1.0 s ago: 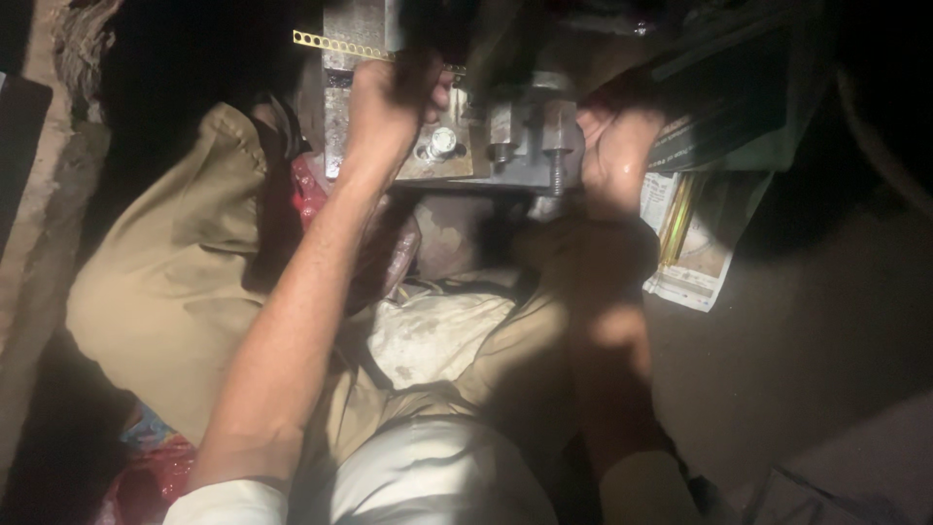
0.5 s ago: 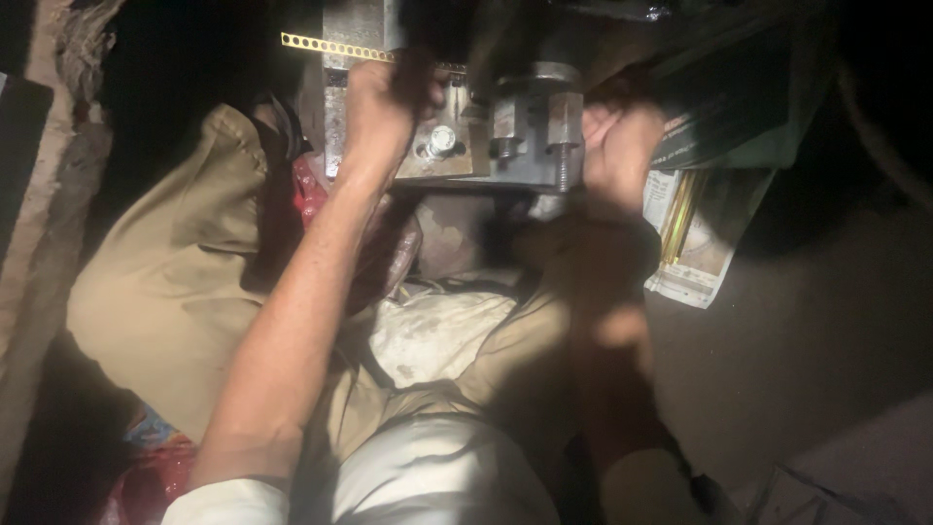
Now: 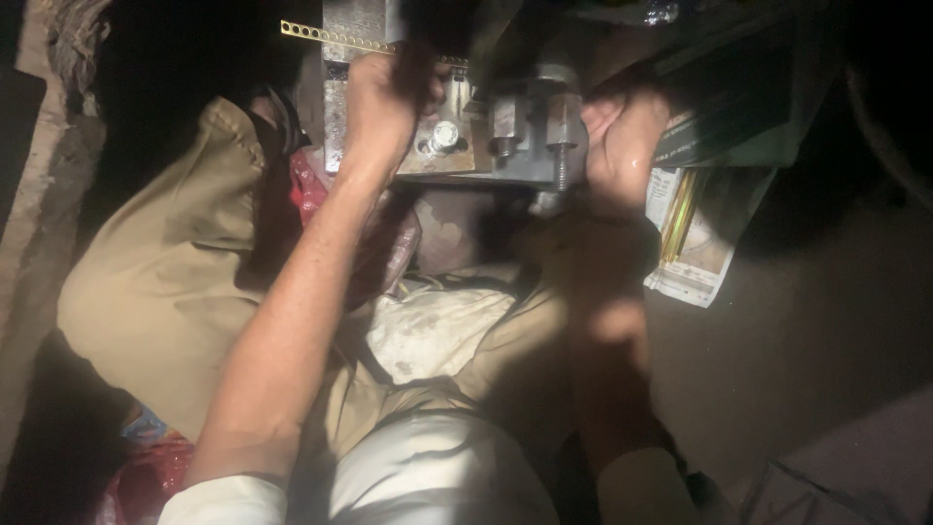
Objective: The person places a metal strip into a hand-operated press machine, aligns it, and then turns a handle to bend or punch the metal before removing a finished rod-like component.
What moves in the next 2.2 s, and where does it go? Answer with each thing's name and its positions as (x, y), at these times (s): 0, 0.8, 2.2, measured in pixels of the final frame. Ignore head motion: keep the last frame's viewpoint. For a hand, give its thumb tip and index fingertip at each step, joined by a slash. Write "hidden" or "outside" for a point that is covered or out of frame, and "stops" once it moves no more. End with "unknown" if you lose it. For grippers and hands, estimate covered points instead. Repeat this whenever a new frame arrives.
right hand: (636, 89)/(629, 96) (635, 84)/(625, 89) (637, 84)/(610, 82)

